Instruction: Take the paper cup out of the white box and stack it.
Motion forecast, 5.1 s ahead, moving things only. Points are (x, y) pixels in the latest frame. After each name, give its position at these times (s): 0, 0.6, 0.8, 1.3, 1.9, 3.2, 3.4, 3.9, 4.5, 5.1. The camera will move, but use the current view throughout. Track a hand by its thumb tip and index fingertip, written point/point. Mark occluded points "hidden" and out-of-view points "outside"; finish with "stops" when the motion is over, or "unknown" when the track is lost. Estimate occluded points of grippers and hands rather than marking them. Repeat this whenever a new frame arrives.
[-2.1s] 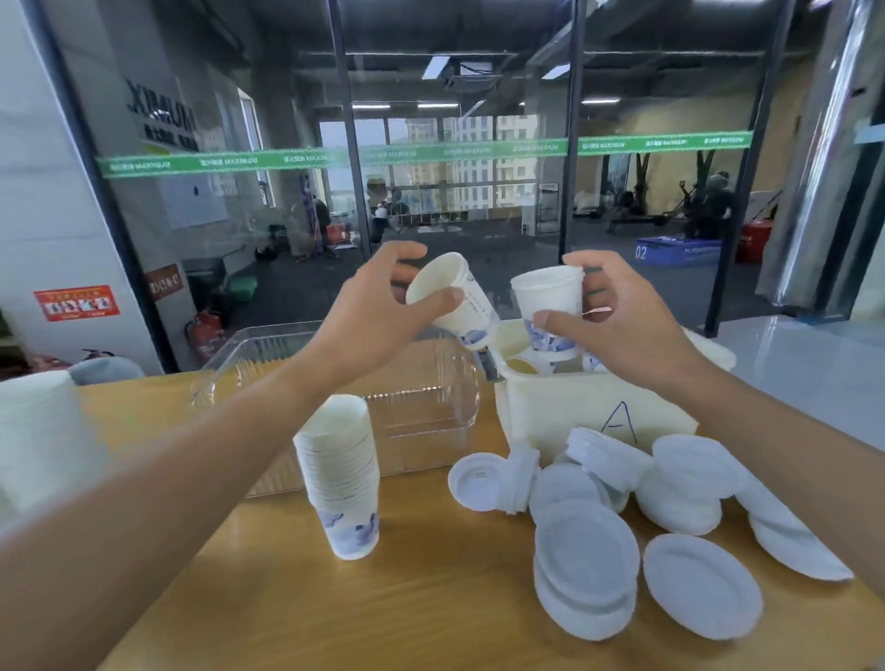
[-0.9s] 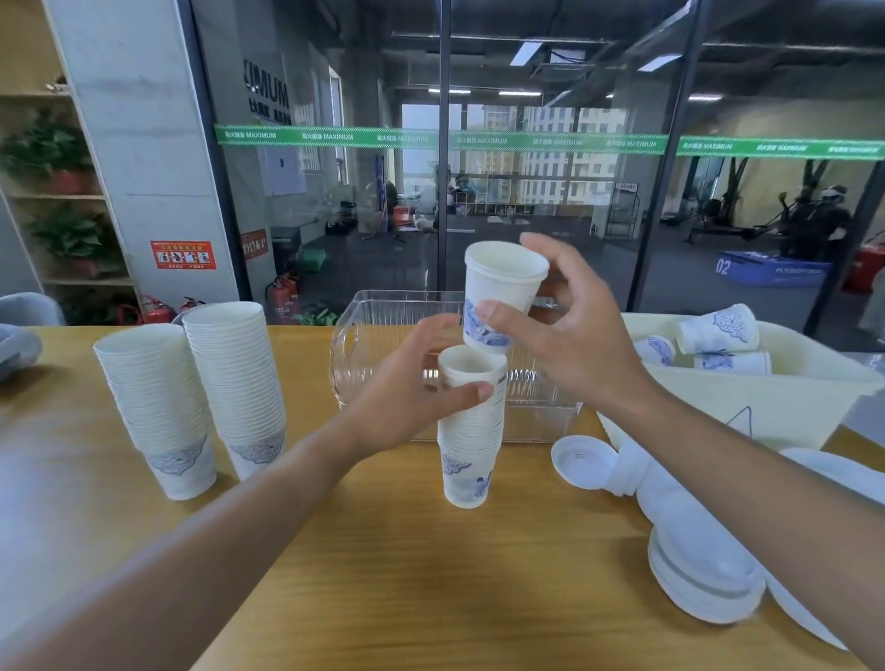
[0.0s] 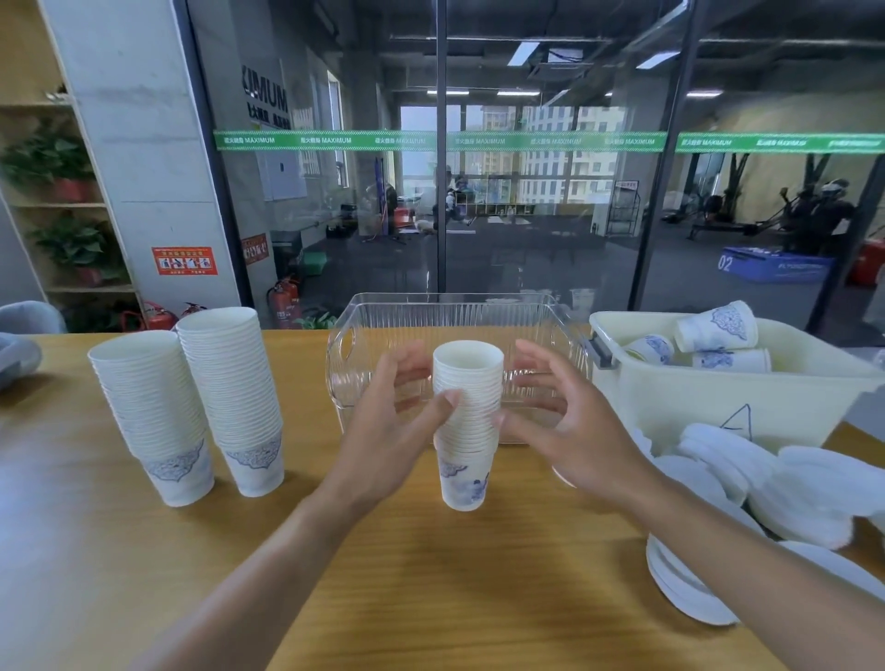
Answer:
paper cup with blue print: (650, 350) (650, 350) (650, 350) (658, 347) (659, 350) (464, 294) (455, 324) (465, 366) hidden hidden
paper cup with blue print: (716, 328) (716, 328) (716, 328) (705, 323) (701, 329) (565, 232) (552, 219) (491, 309) (475, 344) hidden
tall stack of paper cups: (466, 426) (466, 426) (466, 426) (466, 426) (466, 426) (466, 426) (466, 426) (466, 426) (469, 419) (396, 411)
left hand: (456, 389)/(430, 346) (669, 324)/(646, 279) (689, 351)/(667, 309) (669, 363)/(644, 338) (671, 375)/(648, 336) (463, 271)/(436, 225) (476, 308)/(447, 241) (491, 402)/(466, 336) (464, 483)/(445, 418) (328, 494)/(327, 467)
right hand: (490, 414)/(513, 340) (710, 352)/(723, 304) (737, 354)/(749, 313) (730, 321)/(744, 289) (714, 353)/(708, 303) (552, 235)/(585, 168) (538, 220)/(573, 152) (473, 317)/(489, 248) (461, 418)/(495, 328) (380, 493)/(405, 431)

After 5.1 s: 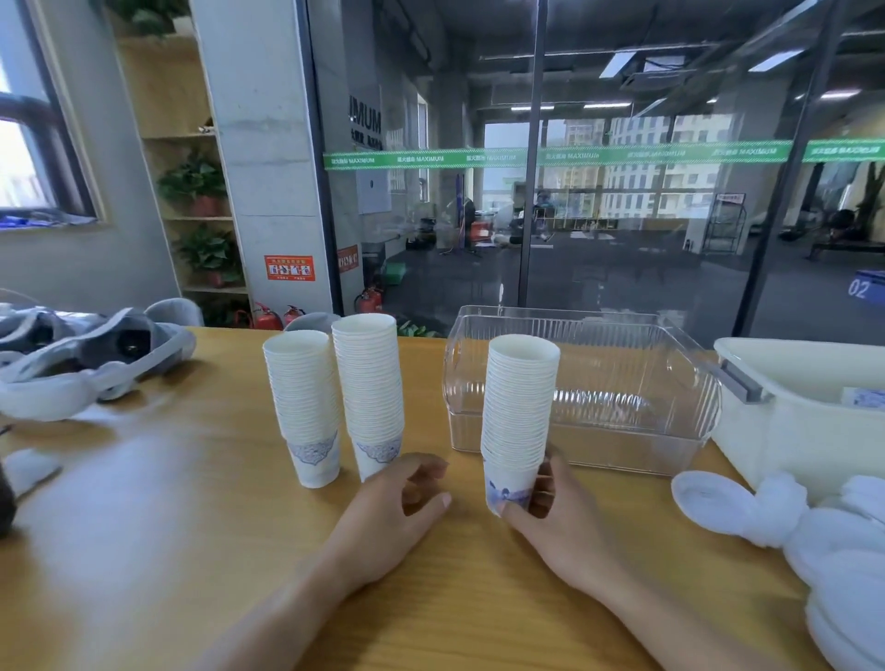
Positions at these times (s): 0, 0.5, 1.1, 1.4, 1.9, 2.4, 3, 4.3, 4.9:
tall stack of paper cups: (516, 423) (441, 404) (441, 396) stops
paper cup with blue print: hidden hidden hidden hidden hidden hidden (868, 405) (605, 460) (610, 494)
paper cup with blue print: (863, 398) (863, 398) (863, 398) (863, 398) (863, 398) (863, 398) outside (689, 365) (621, 456)
left hand: (448, 496)/(446, 470) (422, 479)/(422, 482) (454, 489)/(444, 488) (514, 494)/(508, 488) (785, 381)/(799, 367) (844, 382)/(855, 357) outside (639, 506)/(611, 443) (634, 512)/(614, 436)
right hand: (496, 502)/(522, 444) (419, 480)/(445, 438) (462, 474)/(499, 416) (542, 478)/(575, 420) outside outside outside (693, 390)/(721, 296) (640, 438)/(635, 375)

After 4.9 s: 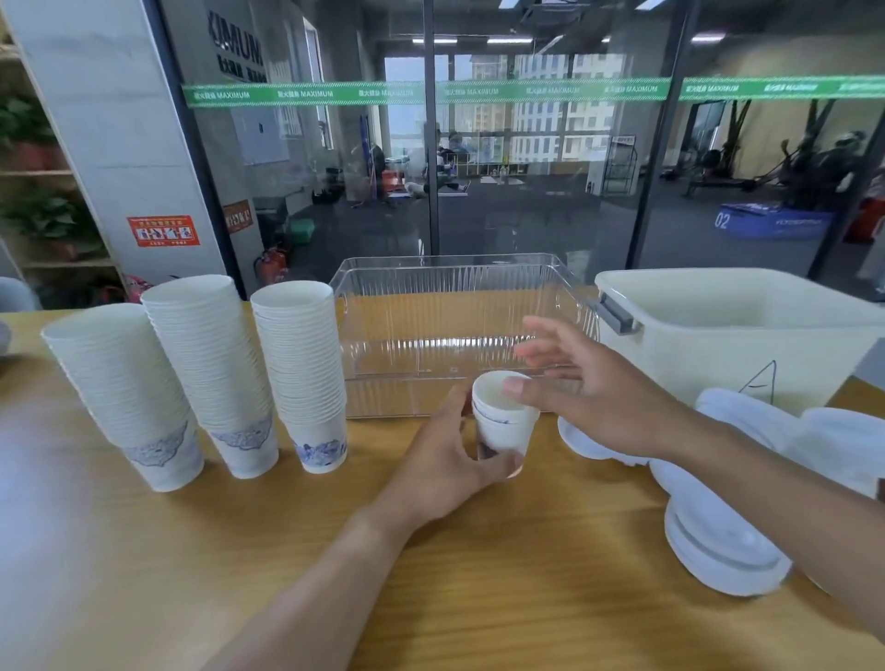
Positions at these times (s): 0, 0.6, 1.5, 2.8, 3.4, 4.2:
paper cup with blue print: hidden hidden (719, 329) (509, 398) (509, 396) hidden
left hand: (521, 456)/(500, 383) (593, 286)/(604, 259) (713, 349)/(726, 326) (533, 423)/(542, 347) (617, 330)/(603, 313) (688, 294)/(691, 296)
right hand: (512, 385)/(514, 318) (727, 270)/(723, 259) (725, 332)/(710, 319) (631, 351)/(628, 332) (722, 287)/(712, 276) (733, 326)/(723, 302)

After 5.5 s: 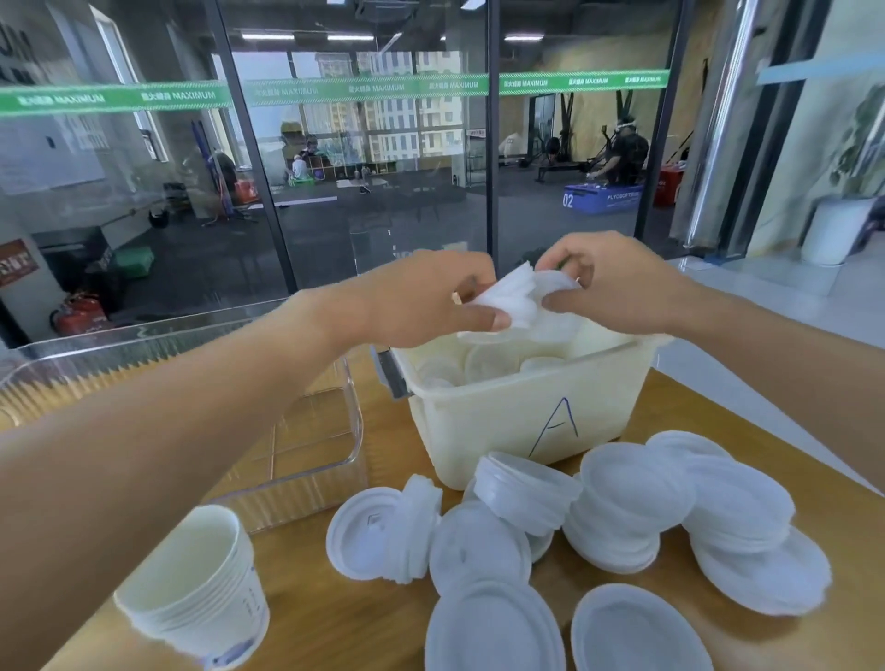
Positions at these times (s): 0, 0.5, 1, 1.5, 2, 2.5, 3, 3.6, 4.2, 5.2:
tall stack of paper cups: outside outside outside outside outside outside outside (19, 366) (101, 377) (29, 325)
short stack of paper cups: (198, 588) (198, 588) (198, 588) (198, 588) (198, 588) (177, 595) (155, 597) (144, 387) (190, 399) outside
bunch of white cup lids: (503, 299) (545, 457) (513, 479) (460, 531) stops
bunch of white cup lids: (556, 299) (624, 414) (612, 457) (535, 478) (535, 478) (535, 478) (535, 478) hidden hidden hidden
left hand: (509, 318)/(480, 308) (532, 512)/(509, 463) (518, 537)/(481, 496) (424, 563)/(413, 523) outside outside outside (63, 435)/(5, 399) (120, 437)/(68, 417) outside
right hand: (542, 302)/(539, 279) (623, 443)/(617, 432) (604, 494)/(590, 445) (499, 520)/(480, 461) outside (121, 659)/(213, 506) outside/(167, 549) (115, 431)/(170, 368) (168, 430)/(219, 385) outside

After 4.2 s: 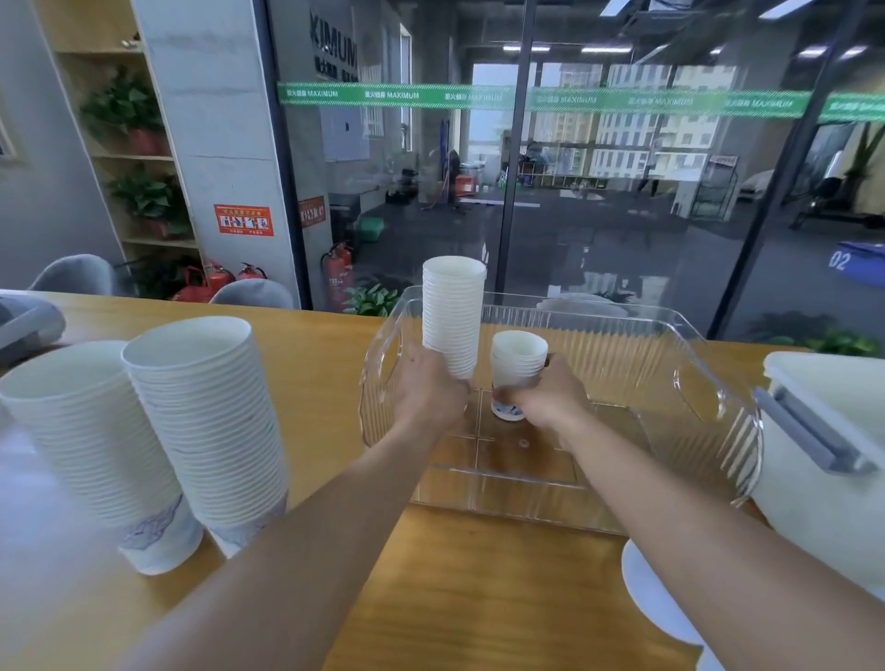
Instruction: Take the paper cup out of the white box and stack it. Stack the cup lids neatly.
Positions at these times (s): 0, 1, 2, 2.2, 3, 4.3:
tall stack of paper cups: (452, 329) (462, 277) stops
tall stack of paper cups: (104, 454) (104, 454) (313, 313) (424, 314) (445, 370) (440, 374)
tall stack of paper cups: (214, 432) (214, 432) (442, 303) (523, 312) (521, 372) (516, 382)
short stack of paper cups: (516, 374) (490, 410) hidden hidden hidden hidden
white plastic cup lid: (660, 591) (660, 591) (660, 591) (660, 591) (660, 591) (678, 588)
small stack of white cup lids: outside outside outside outside outside (710, 661)
left hand: (460, 386)/(424, 354) (107, 552)/(28, 491) (366, 410)/(316, 363) (461, 389)/(415, 335) (454, 412)/(436, 380) (699, 645)/(642, 527)
right hand: (496, 394)/(534, 368) (242, 580)/(316, 472) (392, 422)/(452, 357) (483, 403)/(532, 354) (504, 444)/(560, 394) outside/(731, 613)

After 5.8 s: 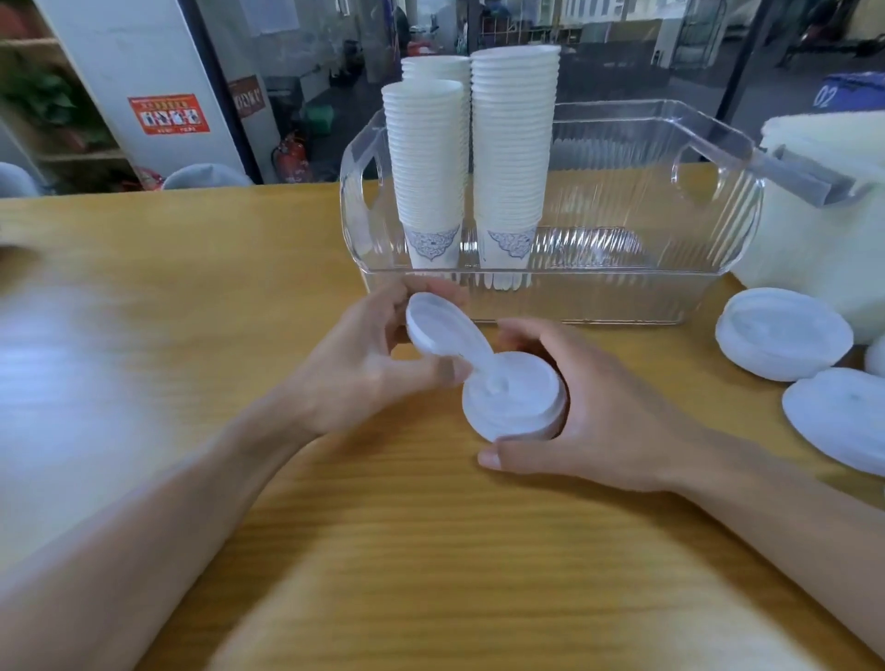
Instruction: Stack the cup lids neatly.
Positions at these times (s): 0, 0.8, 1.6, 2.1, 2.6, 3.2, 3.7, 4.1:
white plastic cup lid: (449, 333) (470, 360) (505, 376) (501, 374) (498, 373) (505, 371) (518, 372) (518, 372)
small stack of white cup lids: (514, 397) (517, 402) (510, 410) (503, 405) (500, 402) (506, 395) (536, 407) (536, 407)
left hand: (461, 366)/(453, 295) (487, 402)/(463, 315) (507, 418)/(503, 328) (522, 432)/(507, 338) (507, 425)/(500, 346) (513, 436)/(500, 345) (642, 462)/(626, 376) (883, 479)/(840, 344)
right hand: (484, 471)/(493, 324) (507, 469)/(499, 325) (514, 463)/(500, 319) (524, 435)/(504, 330) (518, 427)/(502, 338) (524, 380)/(524, 306) (695, 436)/(694, 376) outside

